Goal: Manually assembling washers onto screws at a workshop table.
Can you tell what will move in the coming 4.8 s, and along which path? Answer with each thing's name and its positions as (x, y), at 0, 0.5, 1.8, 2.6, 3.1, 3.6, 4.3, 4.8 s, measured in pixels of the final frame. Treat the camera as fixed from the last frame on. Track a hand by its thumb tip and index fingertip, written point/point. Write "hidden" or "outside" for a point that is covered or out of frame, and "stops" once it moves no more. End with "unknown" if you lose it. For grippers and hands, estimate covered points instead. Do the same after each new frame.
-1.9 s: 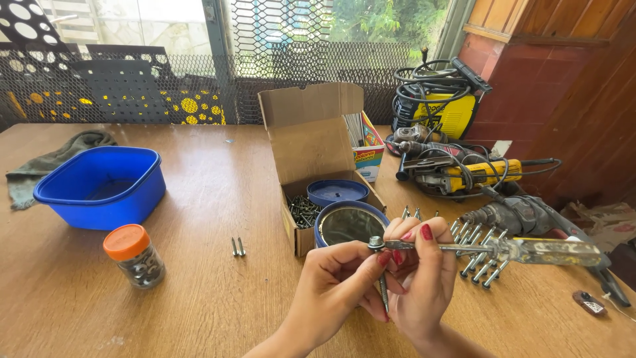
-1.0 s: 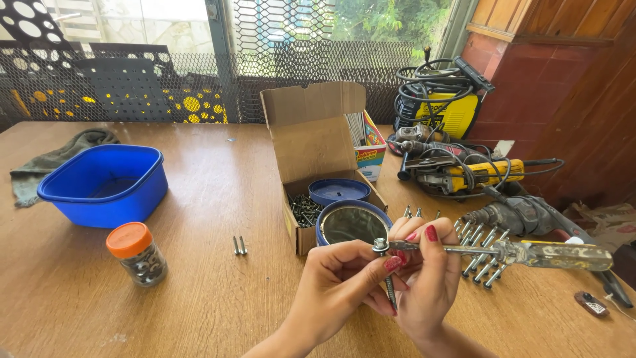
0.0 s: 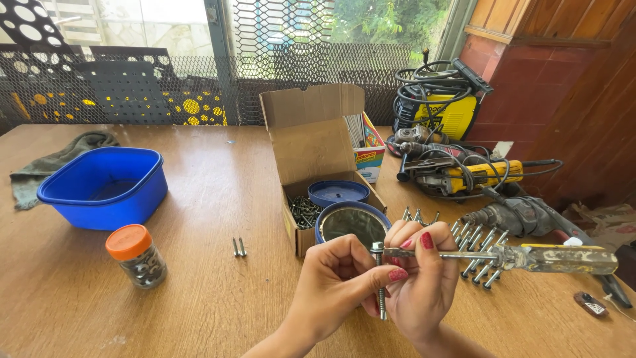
hex-head screw with washer: (381, 279) (375, 273) (371, 254) (375, 267) (368, 267) (387, 266) (374, 252) (382, 263)
worn yellow-handled screwdriver: (501, 257) (511, 263) (510, 261) (506, 273) stops
left hand: (398, 273)/(365, 278) (395, 270)/(366, 273) (369, 256)/(378, 249) (389, 273)/(361, 267) (390, 270)/(357, 261) (380, 264)/(391, 250) (367, 244)/(363, 239) (378, 257)/(380, 247)
right hand: (424, 237)/(412, 255) (430, 235)/(421, 249) (431, 236)/(415, 244) (423, 250)/(408, 259) (418, 245)/(404, 255) (427, 237)/(416, 246) stops

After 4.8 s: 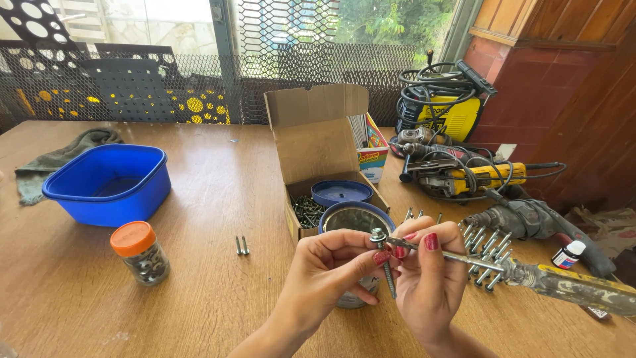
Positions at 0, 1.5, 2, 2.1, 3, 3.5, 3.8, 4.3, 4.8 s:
hex-head screw with washer: (386, 264) (378, 269) (375, 270) (376, 271) (376, 266) (377, 267) (377, 273) (374, 270) (337, 237)
worn yellow-handled screwdriver: (511, 271) (511, 269) (509, 269) (509, 270) (512, 263) (511, 266) (510, 267) (509, 267) (511, 252)
left hand: (381, 258)/(383, 248) (389, 262)/(375, 259) (391, 269)/(373, 262) (393, 271)/(371, 264) (386, 265)/(395, 253) (384, 264)/(395, 263) (389, 272)/(392, 266) (391, 273)/(375, 273) (351, 235)/(350, 236)

